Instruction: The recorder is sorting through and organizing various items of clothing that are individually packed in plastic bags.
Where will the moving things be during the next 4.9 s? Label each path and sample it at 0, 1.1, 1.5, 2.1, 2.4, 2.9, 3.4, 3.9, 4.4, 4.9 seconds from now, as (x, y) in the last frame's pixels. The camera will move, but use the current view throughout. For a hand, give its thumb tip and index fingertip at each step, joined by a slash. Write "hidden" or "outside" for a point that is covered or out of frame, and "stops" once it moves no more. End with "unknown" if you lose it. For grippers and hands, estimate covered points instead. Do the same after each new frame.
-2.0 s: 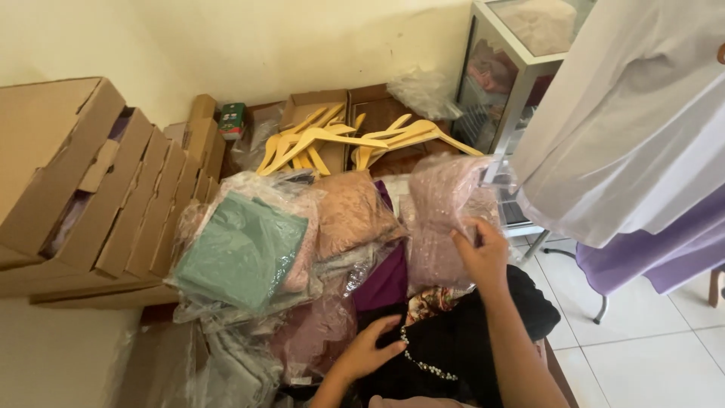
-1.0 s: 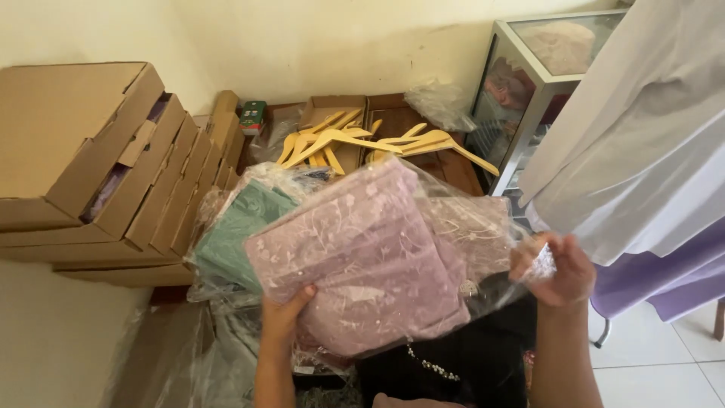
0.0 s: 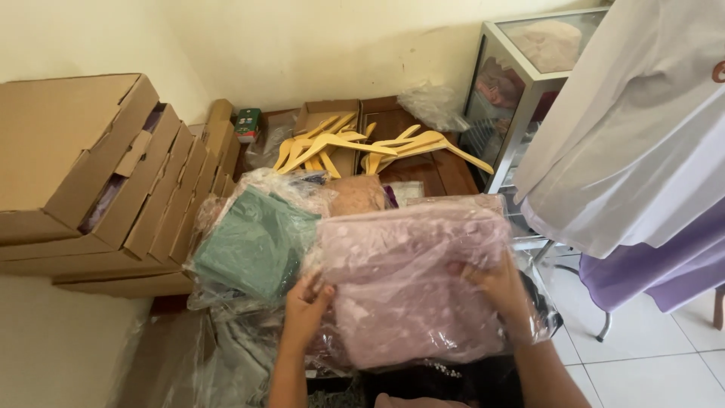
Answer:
lilac floral lace garment: (413, 283) (484, 281) (452, 314) stops
clear plastic bag: (413, 286) (331, 203) (357, 194) (399, 204) (408, 231) (418, 239) (421, 237) (429, 254) (425, 270) (421, 297)
left hand: (331, 290)/(325, 270) (248, 272)/(249, 260) (263, 270)/(263, 258) (333, 330)/(350, 271) (361, 302)/(365, 280) (374, 327)/(369, 290) (377, 332)/(377, 302) (390, 345)/(397, 323) (347, 283)/(351, 274) (316, 254)/(324, 243)
right hand: (453, 264)/(453, 251) (526, 265)/(529, 255) (485, 261)/(509, 239) (501, 203)/(494, 202) (510, 209)/(502, 206) (525, 206)/(514, 199) (534, 207)/(522, 201) (525, 216)/(515, 204) (463, 317)/(456, 301) (451, 350)/(442, 352)

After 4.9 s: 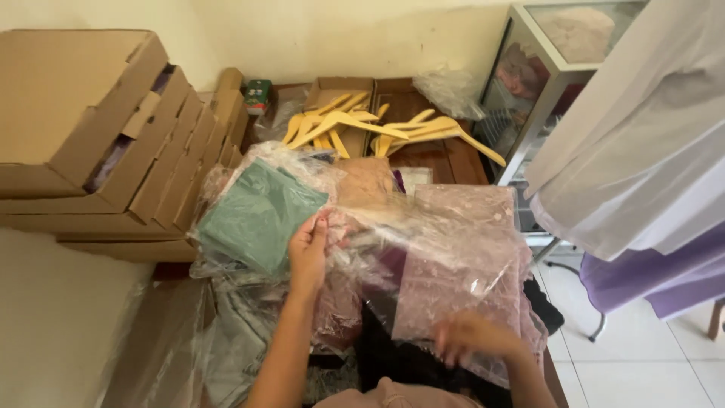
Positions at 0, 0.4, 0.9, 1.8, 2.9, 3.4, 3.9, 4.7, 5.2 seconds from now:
clear plastic bag: (425, 272) (387, 280) (326, 293) (169, 289) (178, 323) (171, 304) stops
dusty pink embroidered garment: (464, 213) (464, 213) (464, 213) (464, 213) (464, 213) (464, 213) (464, 213) (457, 187) (437, 149)
clear plastic bag: (464, 213) (464, 213) (464, 213) (464, 213) (464, 213) (464, 213) (464, 213) (460, 185) (447, 151)
left hand: (321, 223)/(331, 213) (281, 231)/(293, 221) (225, 266)/(236, 258) (64, 384)/(66, 372) (202, 327)/(177, 321) (217, 296)/(210, 279) (353, 263)/(361, 254) (438, 285)/(436, 250) (383, 225)/(403, 201)
right hand: (450, 325)/(441, 327) (468, 268)/(460, 264) (383, 230)/(378, 221) (255, 255)/(254, 244) (236, 367)/(220, 351) (271, 345)/(261, 332) (423, 259)/(430, 237) (478, 182)/(486, 178) (451, 176)/(447, 172)

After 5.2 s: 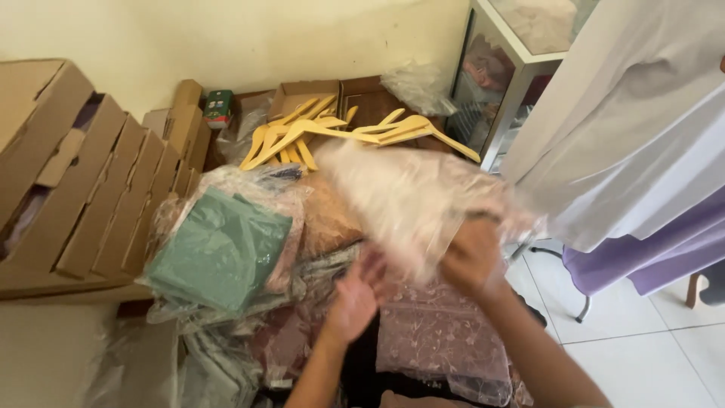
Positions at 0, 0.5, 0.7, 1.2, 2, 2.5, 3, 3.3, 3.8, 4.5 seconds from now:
dusty pink embroidered garment: (413, 204) (381, 258) (387, 267) (389, 280) (382, 303) (376, 297) (384, 294) (423, 267) (491, 228) (421, 316)
clear plastic bag: (425, 206) (381, 256) (387, 263) (397, 260) (394, 302) (385, 296) (392, 292) (394, 277) (284, 249) (325, 201)
left hand: (358, 295)/(380, 258) (357, 290)/(360, 256) (364, 300)/(374, 265) (318, 299)/(342, 282) (289, 290)/(295, 300) (268, 302)/(286, 309) (277, 292)/(295, 307) (260, 293)/(294, 270) (142, 323)/(171, 288) (200, 298)/(217, 270)
right hand: (430, 242)/(426, 240) (408, 286)/(410, 256) (389, 274)/(387, 265) (479, 239)/(478, 236) (448, 308)/(462, 253) (434, 287)/(452, 259) (442, 287)/(447, 277) (475, 259)/(468, 257) (539, 227)/(550, 215) (463, 263)/(482, 235)

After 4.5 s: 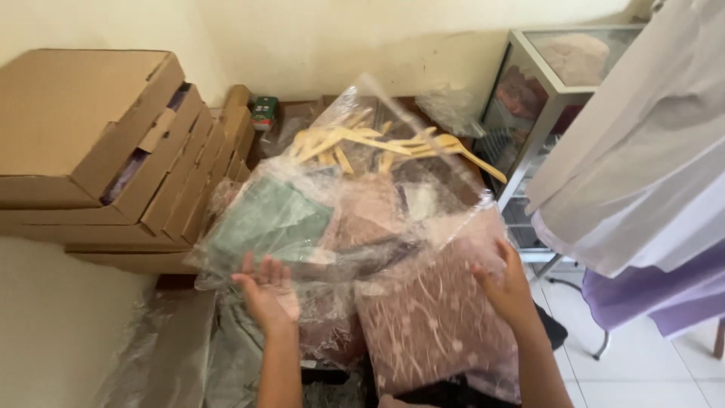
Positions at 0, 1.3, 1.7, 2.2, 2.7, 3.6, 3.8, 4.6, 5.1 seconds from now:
clear plastic bag: (351, 204) (429, 199) (411, 252) (369, 256) (311, 269) (172, 372) (196, 367) (166, 366) (165, 372)
left hand: (233, 279)/(249, 256) (377, 297)/(374, 279) (327, 256)/(332, 252) (274, 244)/(289, 231) (169, 313)/(185, 295) outside outside (220, 332)/(191, 327) (214, 324)/(181, 327)
right hand: (479, 266)/(499, 241) (408, 281)/(402, 278) (411, 317)/(406, 318) (418, 315)/(410, 310) (399, 295)/(395, 281) (253, 336)/(256, 336) (260, 342)/(263, 326) (286, 366)/(277, 347) (297, 367)/(291, 355)

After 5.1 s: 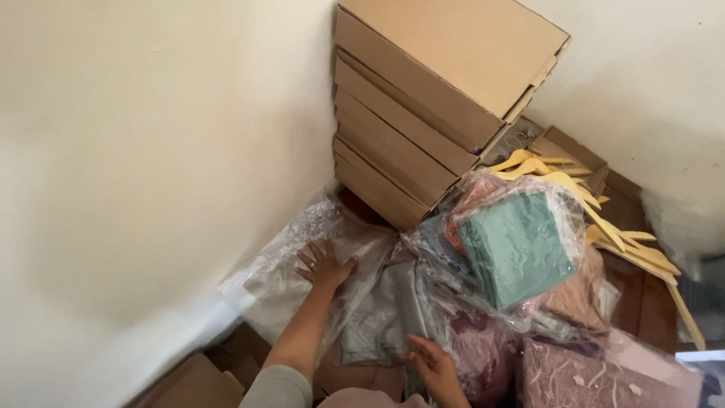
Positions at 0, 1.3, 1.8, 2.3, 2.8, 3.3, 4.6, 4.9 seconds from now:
clear plastic bag: (306, 272) (322, 277) stops
folded orange-brown garment: (575, 289) (575, 289) (575, 289) (565, 277) (633, 301) outside (572, 386) (616, 406)
clear plastic bag: (575, 289) (575, 289) (575, 289) (565, 280) (627, 308) outside (588, 400) outside
left hand: (358, 260)/(327, 241) outside outside outside outside (587, 345)/(586, 322) (501, 355)/(501, 330) (534, 323)/(536, 308)
right hand: (414, 354)/(410, 337) outside (649, 378)/(643, 365) (572, 310)/(581, 310) (642, 329)/(649, 328) outside outside/(660, 389) outside

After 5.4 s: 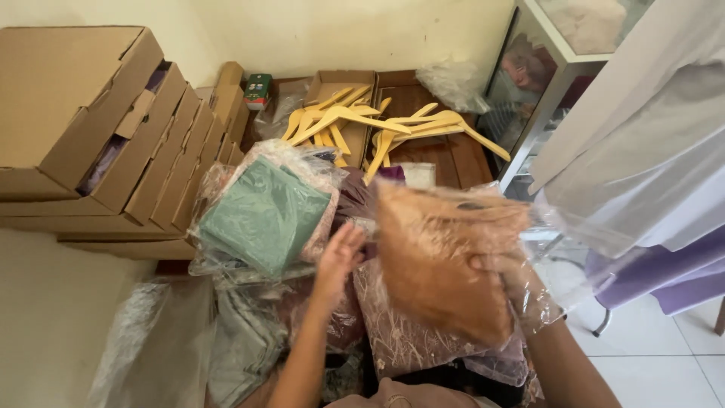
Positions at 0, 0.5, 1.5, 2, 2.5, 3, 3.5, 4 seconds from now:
folded orange-brown garment: (445, 261) (486, 232) (430, 301) stops
clear plastic bag: (481, 263) (403, 242) (366, 179) (388, 190) (404, 185) (409, 200) (394, 197) (398, 229)
left hand: (346, 243)/(351, 229) (289, 244)/(301, 242) (260, 251)/(270, 241) (332, 291)/(328, 265) (339, 293)/(340, 276) (359, 309)/(357, 288) (365, 288)/(362, 277) (362, 279)/(362, 267)
right hand: (475, 261)/(469, 235) (511, 227)/(517, 201) (486, 198)/(463, 188) (480, 201)/(477, 194) (503, 199)/(494, 192) (523, 195)/(512, 189) (387, 290)/(386, 273) (377, 291)/(372, 294)

